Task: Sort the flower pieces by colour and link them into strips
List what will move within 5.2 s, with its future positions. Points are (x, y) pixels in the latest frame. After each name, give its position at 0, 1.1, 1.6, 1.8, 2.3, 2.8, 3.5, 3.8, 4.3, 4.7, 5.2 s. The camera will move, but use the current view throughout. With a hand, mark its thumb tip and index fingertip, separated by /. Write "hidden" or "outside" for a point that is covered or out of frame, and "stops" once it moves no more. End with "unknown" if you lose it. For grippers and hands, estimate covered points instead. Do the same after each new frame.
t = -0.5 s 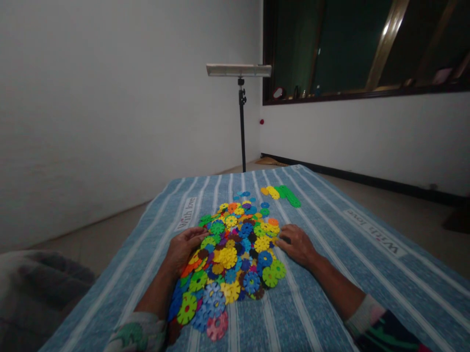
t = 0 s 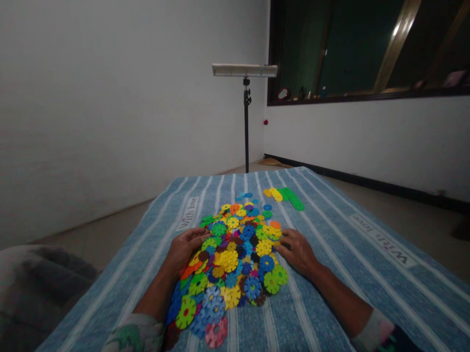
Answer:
small golden yellow flower piece: (276, 244) (270, 194) (272, 194) (267, 195) hidden hidden hidden hidden hidden hidden hidden
small golden yellow flower piece: (218, 272) (218, 272) (218, 272) (218, 272) (218, 272) (218, 276) (244, 234) (241, 237) (241, 236) (242, 233) (242, 225)
right hand: (276, 246)/(278, 250) (272, 194)/(270, 196) (270, 196)/(269, 198) (261, 215)/(261, 219) (246, 250)/(246, 253) (223, 276)/(225, 262) (251, 233)/(252, 241) (250, 234)/(247, 240) (242, 246)/(243, 251) (241, 246)/(243, 247) (244, 229)/(243, 235)

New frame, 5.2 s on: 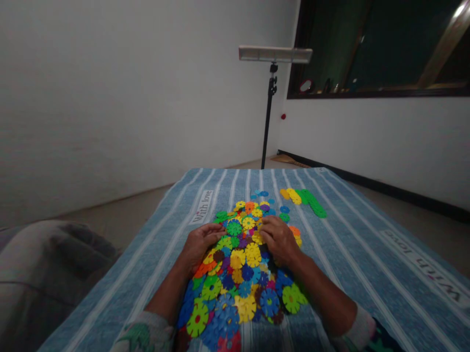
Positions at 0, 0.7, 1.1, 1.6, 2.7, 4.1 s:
small golden yellow flower piece: (260, 226) (286, 195) (286, 196) hidden hidden hidden
small golden yellow flower piece: hidden hidden hidden hidden (234, 257) (289, 193)
right hand: (261, 230)/(259, 237) (288, 194)/(287, 198) (289, 194)/(288, 198) (275, 208)/(274, 211) (234, 263)/(238, 267) (290, 195)/(286, 196)

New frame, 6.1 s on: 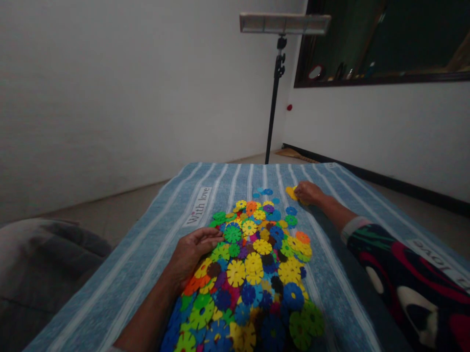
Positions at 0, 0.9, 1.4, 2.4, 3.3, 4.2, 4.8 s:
yellow flower piece: hidden hidden hidden (302, 253) (304, 249) (314, 213) (304, 198)
right hand: (298, 194)/(296, 197) (302, 252)/(300, 261) (307, 259)/(300, 261) (307, 252)/(305, 253) (305, 250)/(304, 256) (319, 213)/(313, 216) (307, 195)/(308, 201)

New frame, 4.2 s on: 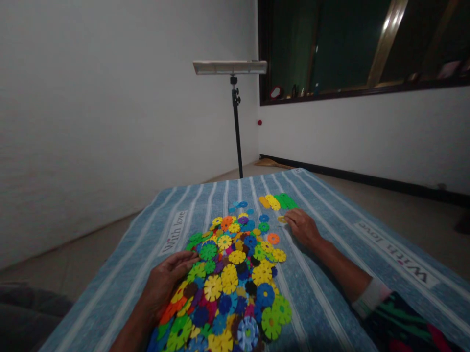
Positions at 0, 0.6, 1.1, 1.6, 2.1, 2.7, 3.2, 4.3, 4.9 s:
yellow flower piece: (282, 219) (276, 207) stops
green flower piece: hidden hidden hidden hidden hidden hidden hidden (204, 272) (215, 265)
right hand: (286, 218)/(283, 222) (279, 203)/(280, 208) (276, 210)/(276, 210) (271, 223)/(271, 223) (266, 240)/(267, 248) (269, 245)/(268, 254) (269, 246)/(269, 254) (211, 276)/(213, 274) (222, 267)/(226, 272)

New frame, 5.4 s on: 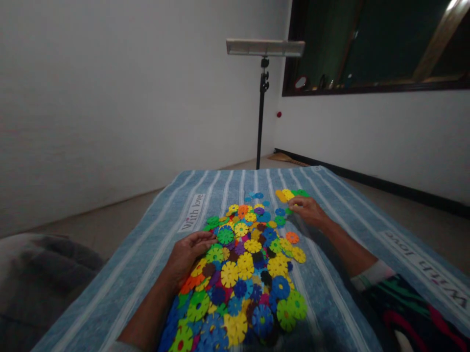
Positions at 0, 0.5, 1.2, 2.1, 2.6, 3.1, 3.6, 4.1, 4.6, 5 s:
green flower piece: (290, 210) (303, 200) (304, 199) (303, 201) (302, 206) stops
right hand: (291, 207)/(290, 211) (303, 199)/(301, 201) (306, 198)/(302, 198) (304, 205)/(302, 204) (274, 221)/(275, 224) (226, 264)/(229, 262) (238, 260)/(241, 264) (237, 267)/(242, 269) (238, 279)/(237, 275) (253, 247)/(256, 251)

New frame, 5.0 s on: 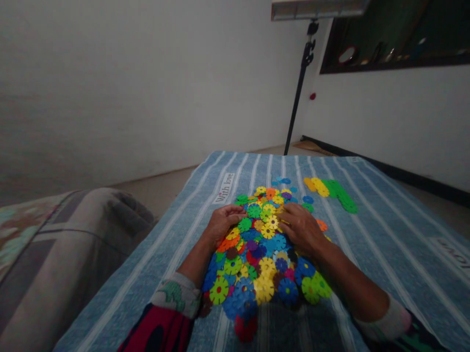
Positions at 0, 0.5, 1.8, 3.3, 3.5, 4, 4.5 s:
left hand: (247, 217)/(243, 211) (246, 216)/(243, 211) (246, 215)/(242, 210) (229, 206)/(225, 204) (229, 208)/(227, 206) (236, 219)/(237, 219) (241, 218)/(236, 220)
right hand: (278, 223)/(281, 227) (265, 241)/(265, 237) (254, 254)/(260, 253) (273, 230)/(272, 227) (270, 234)/(272, 237) stops

